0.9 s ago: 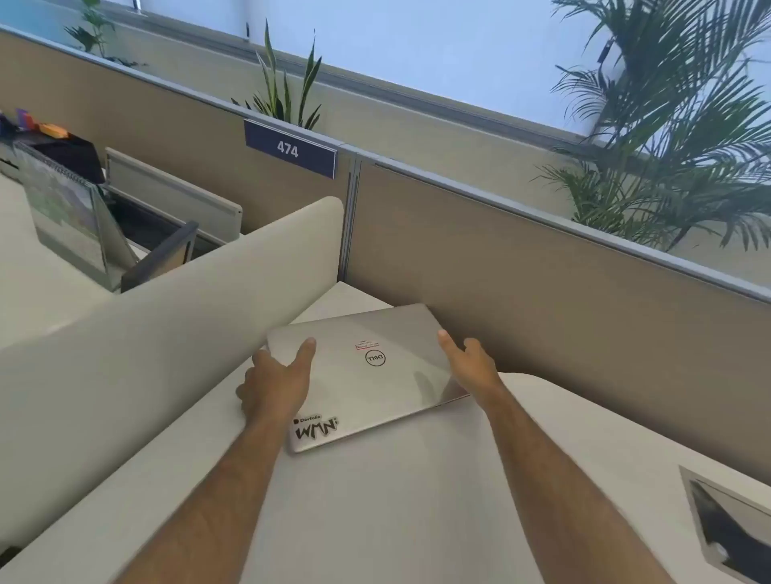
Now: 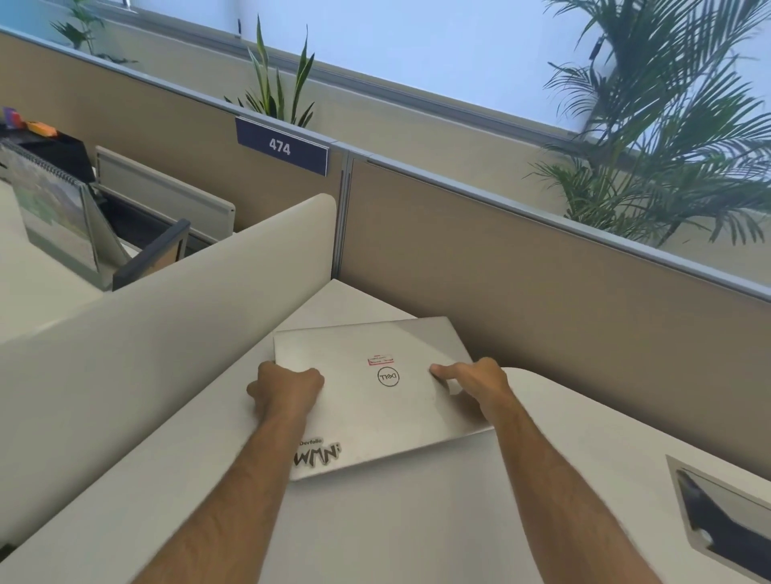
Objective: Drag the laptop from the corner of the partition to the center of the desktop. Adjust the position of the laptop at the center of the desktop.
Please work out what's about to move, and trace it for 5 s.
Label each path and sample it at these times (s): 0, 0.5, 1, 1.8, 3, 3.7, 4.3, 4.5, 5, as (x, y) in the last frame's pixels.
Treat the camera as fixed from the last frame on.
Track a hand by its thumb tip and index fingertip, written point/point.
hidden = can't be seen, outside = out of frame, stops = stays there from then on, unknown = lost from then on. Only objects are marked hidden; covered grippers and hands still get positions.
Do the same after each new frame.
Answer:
silver Dell laptop with stickers: (377, 393) (432, 465) outside outside outside outside outside outside outside
left hand: (312, 380)/(290, 377) (361, 445)/(331, 436) outside outside outside outside outside outside outside
right hand: (432, 370)/(457, 377) (503, 437)/(536, 442) outside outside outside outside outside outside outside

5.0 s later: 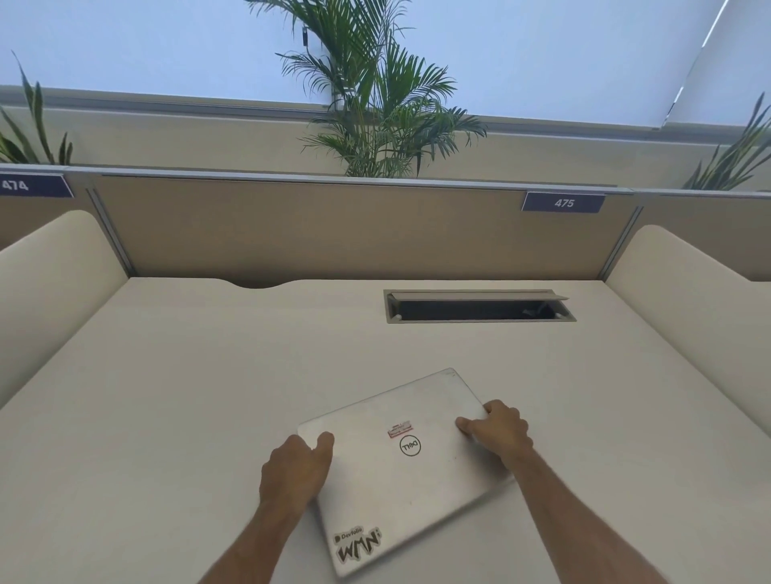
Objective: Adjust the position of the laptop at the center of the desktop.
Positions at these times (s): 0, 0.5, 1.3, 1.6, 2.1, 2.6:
silver Dell laptop with stickers: (406, 461) (391, 456) (382, 431) (378, 403) (376, 396) (375, 396)
left hand: (321, 434)/(305, 460) (314, 437)/(310, 439) (310, 405)/(311, 410) (310, 377)/(311, 383) (311, 371)/(311, 378) (324, 366)/(299, 372)
right hand: (459, 420)/(485, 412) (450, 431)/(488, 432) (442, 418)/(469, 425) (432, 392)/(460, 400) (429, 384)/(460, 390) (424, 376)/(463, 374)

